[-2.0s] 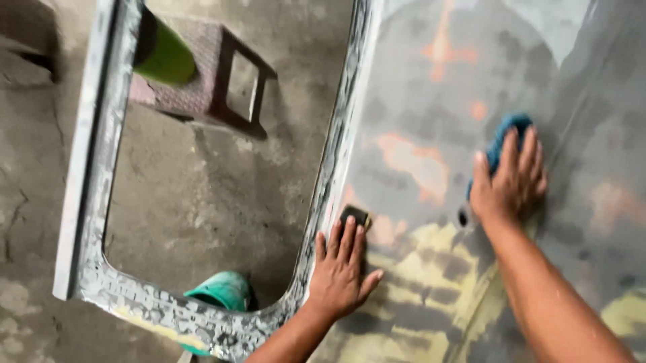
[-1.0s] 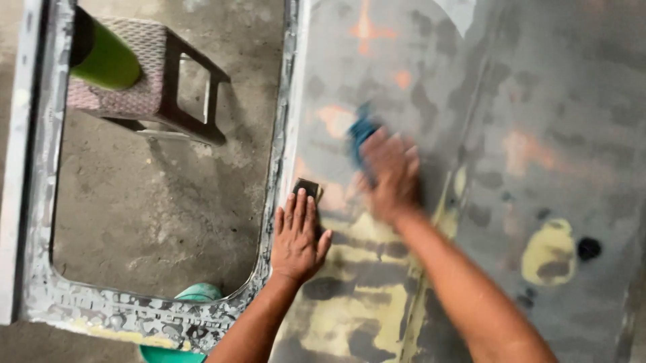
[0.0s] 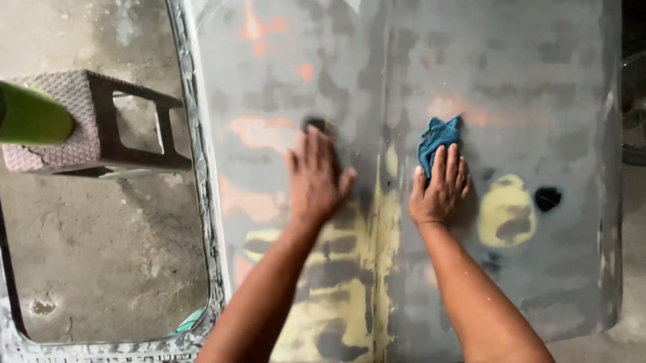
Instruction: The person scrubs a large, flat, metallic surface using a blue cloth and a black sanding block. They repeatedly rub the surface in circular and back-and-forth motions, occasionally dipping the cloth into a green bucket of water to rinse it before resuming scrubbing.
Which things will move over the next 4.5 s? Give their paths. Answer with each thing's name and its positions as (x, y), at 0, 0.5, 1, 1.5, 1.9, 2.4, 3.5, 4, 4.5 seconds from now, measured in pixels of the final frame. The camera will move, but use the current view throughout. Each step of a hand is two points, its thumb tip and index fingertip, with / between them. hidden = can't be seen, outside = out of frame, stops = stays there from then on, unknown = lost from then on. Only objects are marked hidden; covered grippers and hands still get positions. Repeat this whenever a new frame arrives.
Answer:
black sanding block: (317, 139) (378, 180) (389, 201) (360, 149) (391, 226) (387, 223) (336, 86) (334, 132) (322, 146)
left hand: (351, 170)/(323, 134) (396, 225)/(383, 178) (393, 239)/(391, 189) (374, 193)/(368, 150) (394, 273)/(394, 222) (398, 265)/(389, 210) (371, 127)/(347, 89) (368, 171)/(342, 131) (355, 187)/(322, 147)

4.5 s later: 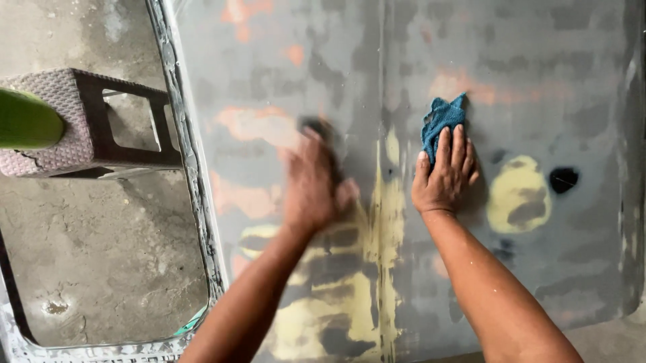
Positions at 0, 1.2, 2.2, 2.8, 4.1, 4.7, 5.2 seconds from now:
blue cloth: (442, 125) (443, 126) (399, 204) (450, 166) (510, 118) stops
black sanding block: (315, 137) (307, 149) (285, 211) (306, 143) (416, 140) (289, 140) (316, 139)
left hand: (352, 179)/(316, 138) (338, 183)/(310, 145) (328, 225)/(291, 202) (351, 157)/(313, 130) (437, 174)/(421, 132) (345, 155)/(304, 131) (368, 157)/(320, 129)
right hand: (422, 154)/(446, 129) (423, 155)/(447, 129) (419, 221)/(401, 201) (463, 191)/(454, 169) (478, 140)/(505, 113) stops

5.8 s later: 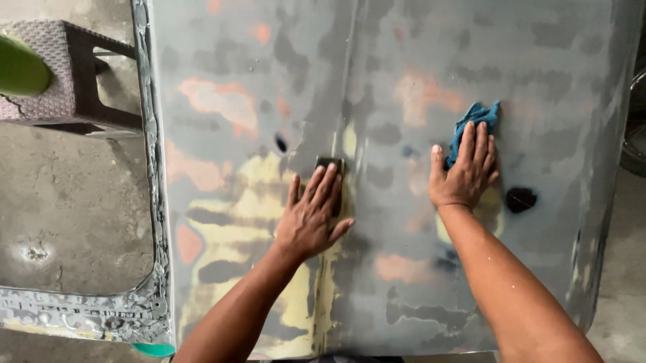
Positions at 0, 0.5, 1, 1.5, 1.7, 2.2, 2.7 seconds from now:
blue cloth: (471, 129) (473, 128) (472, 130) (471, 128) (471, 131) (472, 129) (428, 133)
black sanding block: (328, 178) (321, 186) (320, 181) (320, 185) (336, 122) stops
left hand: (355, 221)/(337, 172) (347, 228)/(331, 180) (350, 224)/(330, 176) (348, 230)/(329, 180) (368, 171)/(347, 120) (367, 167)/(345, 118) (366, 163)/(344, 114)
right hand: (435, 148)/(473, 122) (434, 149)/(471, 123) (434, 150)/(472, 123) (433, 151)/(471, 123) (436, 150)/(474, 124) (435, 150)/(473, 123) (412, 165)/(428, 128)

